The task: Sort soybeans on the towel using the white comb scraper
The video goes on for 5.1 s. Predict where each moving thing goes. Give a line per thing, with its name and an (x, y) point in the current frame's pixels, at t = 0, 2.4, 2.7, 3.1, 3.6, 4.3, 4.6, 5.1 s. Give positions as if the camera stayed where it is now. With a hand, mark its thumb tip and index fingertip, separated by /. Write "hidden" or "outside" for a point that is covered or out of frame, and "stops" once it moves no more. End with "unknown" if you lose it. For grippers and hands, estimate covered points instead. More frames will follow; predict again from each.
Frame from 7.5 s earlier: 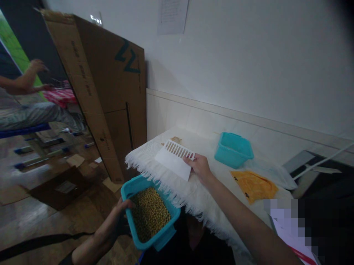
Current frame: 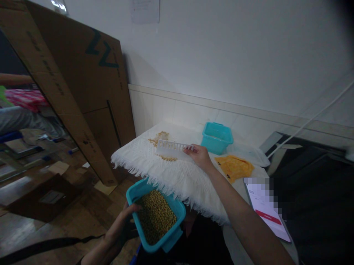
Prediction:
white comb scraper: (173, 150) (165, 154) (163, 149) (163, 149) (162, 150) (165, 146) (166, 146) (190, 161)
right hand: (181, 148)/(187, 154) (172, 153)/(174, 156) (168, 148)/(171, 149) (169, 147)/(172, 147) (167, 148)/(171, 147) (170, 145)/(174, 144) (170, 144)/(175, 144) (197, 162)/(198, 165)

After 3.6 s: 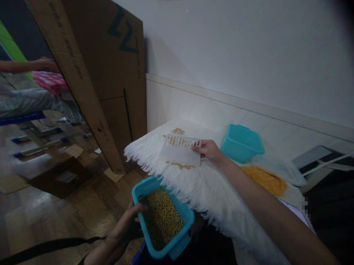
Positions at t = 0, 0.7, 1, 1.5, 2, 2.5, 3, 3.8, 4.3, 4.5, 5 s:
white comb scraper: (181, 150) (185, 146) (186, 146) (214, 169) (222, 177) (218, 181) (213, 188) (211, 185) (213, 178) (213, 180) (214, 188)
right hand: (188, 149)/(190, 148) (192, 146)/(194, 145) (192, 145)/(195, 144) (226, 173)/(224, 174) (238, 186)/(231, 186) (232, 188)/(226, 188) (228, 193)/(221, 194) (225, 189)/(219, 190) (226, 186)/(221, 184) (225, 189)/(222, 188) (230, 192)/(223, 195)

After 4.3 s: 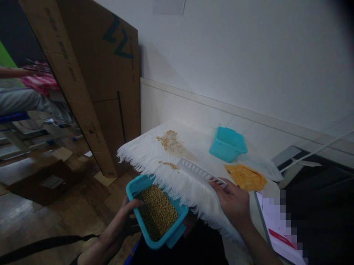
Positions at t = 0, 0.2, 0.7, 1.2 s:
white comb scraper: (201, 174) (201, 177) (201, 183) (196, 191)
right hand: (211, 181)/(208, 180) (211, 184)/(209, 183) (213, 185)/(209, 189) (211, 191)/(206, 194)

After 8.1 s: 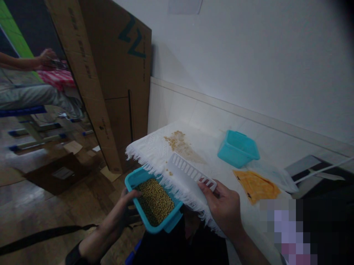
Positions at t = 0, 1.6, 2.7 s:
white comb scraper: (190, 176) (192, 167) (211, 157)
right hand: (199, 182)/(197, 184) (201, 166)/(201, 167) (217, 156)/(220, 158)

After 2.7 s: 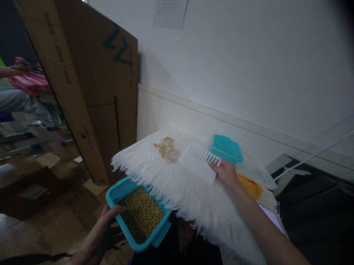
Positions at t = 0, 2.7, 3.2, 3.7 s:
white comb scraper: (199, 163) (207, 150) (195, 155) (189, 159)
right hand: (205, 161)/(208, 163) (210, 157)/(207, 161) (198, 162)/(197, 169) (196, 163)/(195, 168)

